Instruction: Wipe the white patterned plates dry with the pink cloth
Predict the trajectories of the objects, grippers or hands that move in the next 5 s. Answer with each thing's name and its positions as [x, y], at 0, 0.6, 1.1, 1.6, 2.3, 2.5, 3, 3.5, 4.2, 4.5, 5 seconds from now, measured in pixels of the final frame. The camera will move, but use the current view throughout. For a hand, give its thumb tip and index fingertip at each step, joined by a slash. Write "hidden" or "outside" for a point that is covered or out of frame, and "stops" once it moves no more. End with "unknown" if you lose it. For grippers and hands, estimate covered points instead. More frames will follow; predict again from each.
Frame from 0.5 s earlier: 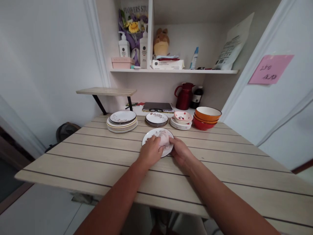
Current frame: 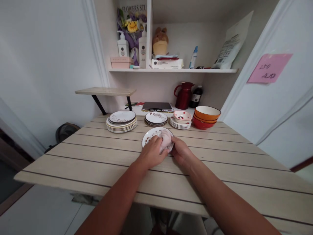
white floral plate: [158, 142] [159, 139] [162, 142] [163, 143] [155, 139] [156, 141] [158, 142] [163, 147] [163, 147] [164, 149] [157, 143]
pink cloth: [165, 140] [169, 139] [166, 142] [165, 142] [156, 137] [156, 138] [160, 136] [155, 142] [157, 146] [157, 137] [160, 145]
left hand: [168, 150]/[165, 144] [165, 144]/[167, 134] [146, 130]/[144, 126] [152, 133]/[159, 133] [146, 132]/[155, 132] [147, 133]/[156, 133] [149, 134]/[158, 133] [153, 136]/[161, 137] [153, 136]/[162, 139] [154, 136]/[162, 138] [149, 133]/[159, 134]
right hand: [167, 138]/[163, 136] [167, 137]/[164, 134] [169, 134]/[163, 134] [174, 131]/[170, 131] [161, 142]/[161, 129] [160, 146]/[157, 136] [163, 141]/[163, 136] [158, 146]/[156, 143] [161, 149]/[161, 147] [159, 143]/[157, 139] [163, 147]/[161, 145]

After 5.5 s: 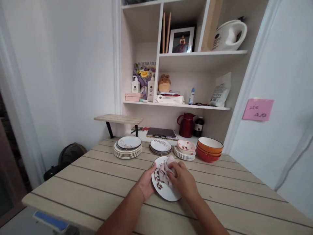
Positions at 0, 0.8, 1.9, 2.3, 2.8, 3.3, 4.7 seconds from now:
white floral plate: [167, 179] [168, 179] [168, 181] [169, 184] [170, 189] [172, 192] hidden
pink cloth: [166, 170] [161, 176] [160, 178] [164, 177] [162, 180] [167, 180] [169, 190]
left hand: [158, 164]/[168, 167] [158, 164]/[167, 167] [159, 165]/[167, 170] [160, 166]/[169, 172] [161, 166]/[169, 173] [164, 168]/[170, 174] unknown
right hand: [170, 173]/[169, 170] [164, 180]/[160, 174] [163, 177]/[160, 171] [168, 174]/[170, 173] [165, 176]/[165, 175] [170, 173]/[172, 174] [169, 172]/[168, 171]

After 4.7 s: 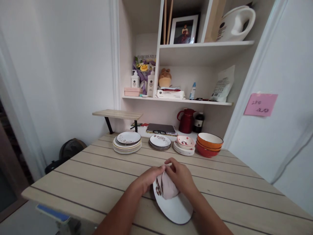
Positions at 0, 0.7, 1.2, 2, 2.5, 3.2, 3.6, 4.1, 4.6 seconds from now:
white floral plate: hidden [172, 191] [169, 178] stops
pink cloth: [167, 183] [167, 180] [172, 182] [170, 184] [169, 177] [163, 177] [164, 169] [166, 180] [170, 172]
right hand: [168, 167]/[166, 166] [165, 172]/[163, 164] [172, 180]/[172, 175] [168, 176]/[171, 174] [176, 169]/[169, 166] [166, 186]/[161, 167] [169, 173]/[162, 161] [168, 181]/[162, 169] [178, 174]/[169, 166]

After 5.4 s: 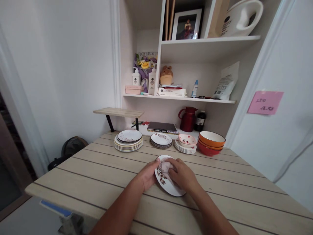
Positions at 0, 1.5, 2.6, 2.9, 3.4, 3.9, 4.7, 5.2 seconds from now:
pink cloth: [166, 168] [164, 170] [168, 170] [174, 181] [166, 170] [168, 179] [170, 178] [164, 172]
right hand: [173, 171]/[166, 163] [168, 171]/[162, 163] [172, 170]/[168, 162] [176, 178]/[171, 171] [170, 170]/[166, 163] [171, 177]/[166, 170] [173, 176]/[170, 170] [168, 173]/[163, 166]

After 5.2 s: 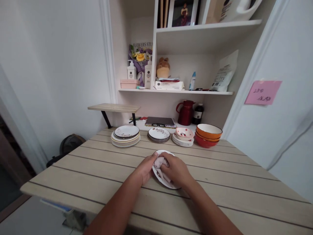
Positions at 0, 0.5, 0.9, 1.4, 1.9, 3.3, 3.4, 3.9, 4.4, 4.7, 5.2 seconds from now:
pink cloth: [161, 166] [165, 169] [160, 168] [165, 167] [161, 169] [163, 166] [164, 170] [161, 173] [167, 164] [168, 165] [168, 163]
right hand: [165, 166]/[160, 159] [169, 169]/[165, 162] [164, 168]/[159, 161] [168, 167]/[165, 161] [164, 169]/[159, 161] [166, 165]/[164, 160] [166, 167]/[165, 161] [163, 170]/[158, 161] [169, 165]/[166, 157] [182, 146]/[183, 142] [173, 151]/[169, 149]

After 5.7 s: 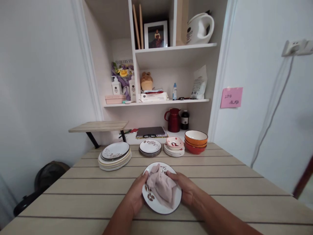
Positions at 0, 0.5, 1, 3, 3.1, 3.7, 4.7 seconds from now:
white floral plate: [162, 188] [169, 181] [168, 184] [170, 199] [170, 200] [173, 205] [165, 201]
pink cloth: [162, 185] [169, 180] [167, 187] [159, 183] [156, 181] [159, 185] [147, 167]
left hand: [151, 172]/[155, 170] [150, 194]/[151, 176] [150, 196]/[152, 179] [151, 162]/[149, 160] [145, 159]/[148, 152] [152, 200]/[161, 170] [139, 164]/[147, 158]
right hand: [164, 172]/[159, 173] [174, 170]/[169, 169] [171, 176]/[166, 173] [172, 188]/[162, 177] [172, 188]/[162, 177] [174, 189]/[162, 178] [170, 190]/[161, 178]

